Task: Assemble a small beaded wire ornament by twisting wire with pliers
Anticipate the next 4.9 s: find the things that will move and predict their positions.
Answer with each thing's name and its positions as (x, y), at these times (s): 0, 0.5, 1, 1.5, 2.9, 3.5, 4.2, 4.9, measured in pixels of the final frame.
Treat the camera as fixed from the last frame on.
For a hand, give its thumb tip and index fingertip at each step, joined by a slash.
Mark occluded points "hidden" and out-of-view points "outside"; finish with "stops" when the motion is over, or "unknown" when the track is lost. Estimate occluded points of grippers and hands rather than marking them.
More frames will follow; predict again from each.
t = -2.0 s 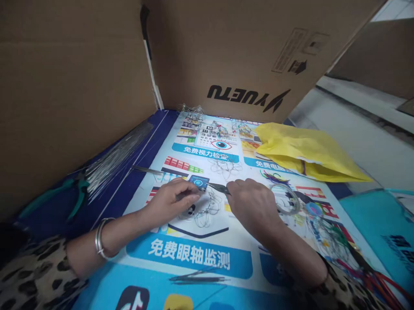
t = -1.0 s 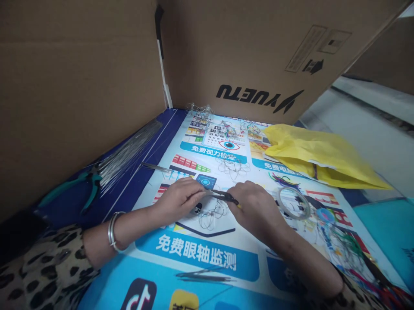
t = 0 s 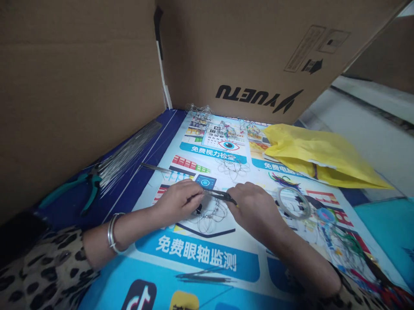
needle-nose pliers: (224, 196) (224, 192) (221, 191) (219, 190) (216, 191) (217, 190) (216, 188) (216, 194)
left hand: (202, 195)/(200, 202) (199, 196)/(201, 197) (196, 195)/(201, 194) (194, 191)/(198, 193) (197, 189)/(198, 192) (199, 189)/(200, 195) (203, 195)/(200, 198) (198, 194)/(200, 196)
right hand: (228, 199)/(230, 201) (232, 195)/(231, 196) (231, 190)/(229, 193) (228, 188)/(227, 192) (225, 188)/(223, 191) (225, 185)/(223, 187) (226, 188)/(224, 192) (224, 193)/(222, 195)

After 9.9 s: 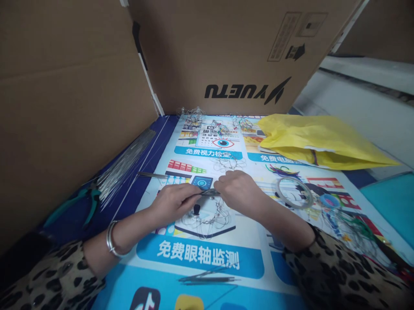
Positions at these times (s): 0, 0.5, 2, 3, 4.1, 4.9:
needle-nose pliers: (212, 192) (219, 192) (213, 199) (228, 198) (211, 198) (211, 198)
left hand: (197, 197)/(201, 195) (196, 194)/(198, 194) (198, 198)/(200, 197) (194, 208)/(200, 207) (196, 204)/(201, 207) (194, 201)/(201, 201)
right hand: (222, 189)/(223, 193) (228, 191)/(228, 191) (220, 203)/(225, 202) (230, 202)/(237, 203) (216, 201)/(222, 201) (216, 203)/(222, 201)

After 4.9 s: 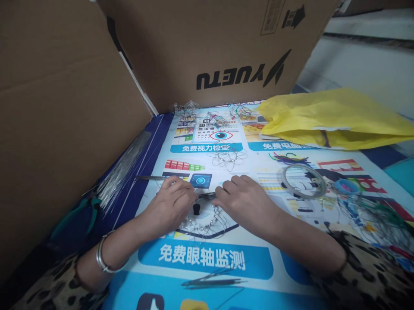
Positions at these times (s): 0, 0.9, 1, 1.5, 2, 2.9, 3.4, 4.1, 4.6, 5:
needle-nose pliers: (210, 196) (210, 199) (210, 199) (210, 199) (210, 201) (209, 203) (206, 204) (208, 204) (209, 204) (229, 184)
right hand: (215, 201)/(223, 198) (217, 200)/(219, 195) (219, 199)/(216, 193) (218, 202)/(219, 194) (221, 200)/(217, 195) (220, 201)/(218, 197) (219, 203)/(216, 199) (223, 203)/(219, 201) (225, 204)/(223, 207) (230, 189)/(225, 187)

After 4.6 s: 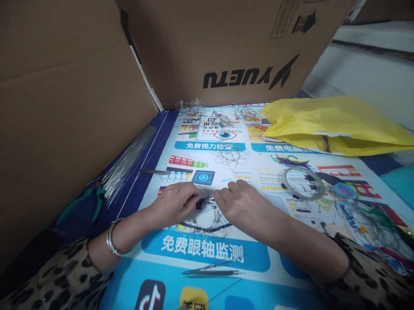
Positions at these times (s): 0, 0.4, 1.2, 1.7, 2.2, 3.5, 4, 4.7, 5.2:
needle-nose pliers: (212, 200) (233, 182) (218, 200) (215, 203) stops
right hand: (227, 200)/(225, 203) (234, 186)/(229, 184) (231, 196)/(227, 197) (229, 200)/(224, 196) (229, 201)/(222, 196) (227, 202)/(224, 199) (228, 201)/(223, 198) (226, 203)/(224, 202) (226, 201)/(225, 203)

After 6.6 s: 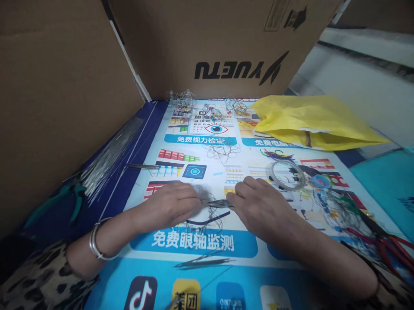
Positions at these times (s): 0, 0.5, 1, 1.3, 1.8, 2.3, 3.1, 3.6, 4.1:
left hand: (197, 210)/(199, 209) (196, 213)/(202, 212) (197, 215)/(199, 216) (196, 214)/(198, 217) (195, 210)/(195, 212) (196, 211)/(203, 209) (197, 209)/(201, 212) (197, 208)/(198, 213) (196, 204)/(198, 209)
right hand: (236, 201)/(235, 206) (238, 200)/(237, 203) (237, 197)/(235, 199) (238, 197)/(235, 199) (238, 196)/(234, 198) (237, 197)/(233, 197) (235, 196)/(231, 196) (234, 196)/(231, 195) (232, 194)/(228, 193)

